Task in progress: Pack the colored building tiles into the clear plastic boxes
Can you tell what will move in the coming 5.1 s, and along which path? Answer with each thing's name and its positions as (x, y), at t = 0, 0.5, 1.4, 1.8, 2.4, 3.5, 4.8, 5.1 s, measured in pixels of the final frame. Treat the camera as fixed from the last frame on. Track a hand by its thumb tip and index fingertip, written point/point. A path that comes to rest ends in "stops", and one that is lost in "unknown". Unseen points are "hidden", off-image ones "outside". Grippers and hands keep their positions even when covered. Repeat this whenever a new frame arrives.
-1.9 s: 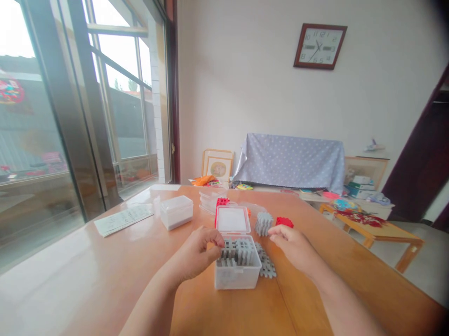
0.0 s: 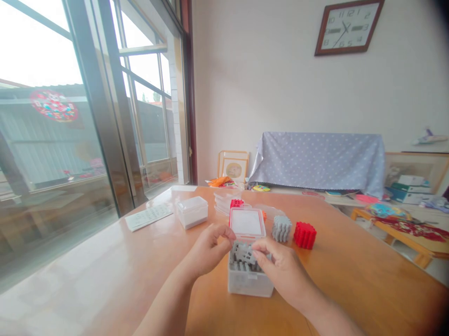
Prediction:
gray building tile: (279, 262) (279, 262) (279, 262) (279, 262) (277, 257) (267, 255) (264, 262) hidden
left hand: (232, 241)/(235, 242) (233, 249)/(237, 250) (229, 249)/(236, 255) (227, 245)/(236, 247) (235, 222)/(237, 220) (245, 241)/(252, 243) (252, 255)/(259, 257) (247, 250)/(255, 255)
right hand: (256, 253)/(254, 255) (253, 260)/(246, 261) (256, 256)/(251, 261) (285, 240)/(278, 244) (280, 265)/(285, 259) (280, 257)/(285, 258) (281, 253)/(280, 262) (281, 251)/(279, 249)

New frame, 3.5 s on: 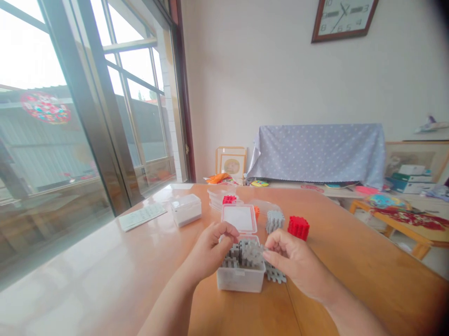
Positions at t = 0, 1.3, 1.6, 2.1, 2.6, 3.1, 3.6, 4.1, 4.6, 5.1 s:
gray building tile: (271, 261) (271, 261) (271, 261) (267, 253) (268, 249) (275, 237) (265, 244) (248, 248) (247, 260) (248, 264)
left hand: (231, 239)/(238, 240) (237, 253)/(245, 255) (233, 248)/(241, 253) (229, 247)/(237, 254) (235, 254)/(243, 260) (235, 255)/(244, 261) (234, 256)/(241, 255) (233, 258)/(238, 252) (233, 260)/(241, 258) (233, 261)/(242, 263)
right hand: (266, 254)/(271, 254) (268, 250)/(267, 259) (271, 247)/(270, 245) (266, 254)/(272, 252) (262, 254)/(272, 251) (279, 233)/(277, 228) (271, 237)/(269, 238) (258, 251)/(257, 250) (262, 257)/(261, 262) (261, 259)/(260, 270)

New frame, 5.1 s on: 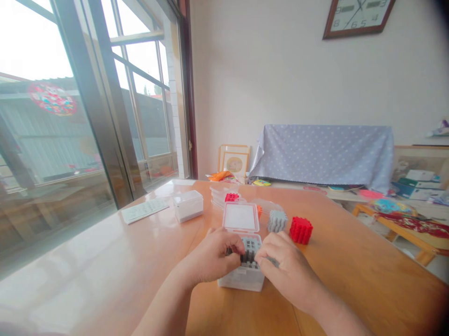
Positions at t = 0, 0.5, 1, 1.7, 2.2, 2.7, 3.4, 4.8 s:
gray building tile: hidden hidden (273, 261) (278, 245) (254, 254) (248, 262) hidden hidden
gray building tile: (277, 274) (277, 274) (277, 274) (277, 274) (277, 274) (276, 268) (275, 262) (252, 246)
left hand: (235, 259)/(244, 261) (236, 259)/(245, 261) (236, 257)/(243, 256) (236, 257)/(244, 257) (233, 258)/(242, 251) (233, 259)/(242, 255) (236, 259)/(246, 264) (234, 259)/(242, 254)
right hand: (264, 258)/(262, 268) (267, 249)/(263, 258) (272, 272)/(275, 258) (283, 243)/(280, 242) (265, 253)/(261, 250) (261, 260)/(255, 264) (273, 269)/(280, 265) (265, 250)/(263, 248)

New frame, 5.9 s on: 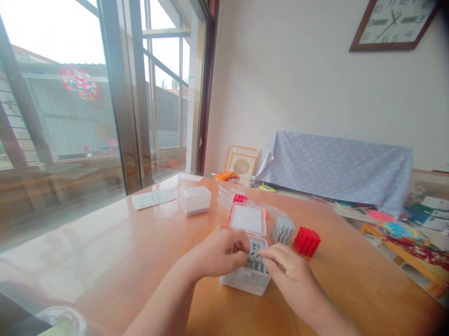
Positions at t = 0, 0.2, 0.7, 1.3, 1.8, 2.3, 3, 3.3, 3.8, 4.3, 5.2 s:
left hand: (240, 258)/(249, 258) (240, 257)/(250, 257) (241, 254)/(249, 253) (241, 258)/(252, 259) (240, 258)/(253, 264) (242, 261)/(256, 267) (239, 262)/(250, 258) (238, 260)/(249, 256) (235, 243)/(242, 242) (238, 255)/(236, 229) (230, 215)/(237, 219)
right hand: (266, 260)/(259, 260) (268, 261)/(261, 263) (269, 264)/(257, 260) (267, 267)/(255, 259) (267, 266)/(258, 261) (266, 265)/(257, 256) (258, 254)/(256, 261) (264, 254)/(257, 257) (274, 250)/(272, 259) (271, 251)/(275, 262) (283, 241)/(271, 245)

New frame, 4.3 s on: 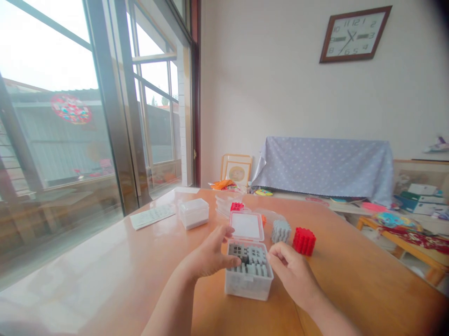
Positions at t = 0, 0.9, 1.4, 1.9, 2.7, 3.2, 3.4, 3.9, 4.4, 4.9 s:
clear plastic box with hinged labeled lid: (248, 273) (248, 273) (250, 277) (250, 287) stops
left hand: (239, 263)/(235, 237) (228, 225)/(236, 228) (226, 218)/(239, 229) (227, 232)/(235, 238) (239, 277)/(241, 254) (244, 289)/(243, 259) (243, 287)/(243, 258) stops
right hand: (269, 255)/(274, 266) (280, 244)/(270, 250) (292, 234)/(280, 238) (290, 252)/(272, 244) (260, 283)/(260, 263) (263, 286)/(261, 264) stops

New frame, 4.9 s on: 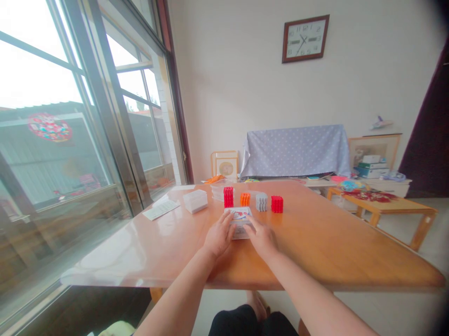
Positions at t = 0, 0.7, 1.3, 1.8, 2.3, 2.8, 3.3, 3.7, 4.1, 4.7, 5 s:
clear plastic box with hinged labeled lid: (240, 224) (240, 223) (239, 224) (239, 224) (240, 223) (239, 223) (239, 223) (240, 223) (239, 223) (250, 223) (272, 222)
left hand: (234, 226)/(235, 215) (235, 229)/(235, 215) (235, 226)/(235, 215) (232, 231)/(235, 215) (234, 231)/(235, 215) (235, 229)/(235, 216) (235, 228)/(235, 217) (236, 229)/(231, 212) (223, 219)/(225, 227) (239, 218)/(241, 229) (262, 217)/(266, 227)
right hand: (247, 226)/(245, 215) (248, 229)/(247, 215) (247, 226)/(246, 215) (250, 230)/(249, 216) (248, 230)/(248, 217) (247, 229)/(247, 218) (247, 227)/(247, 218) (250, 227)/(253, 212) (254, 221)/(251, 219) (266, 220)/(262, 223) (291, 220)/(286, 222)

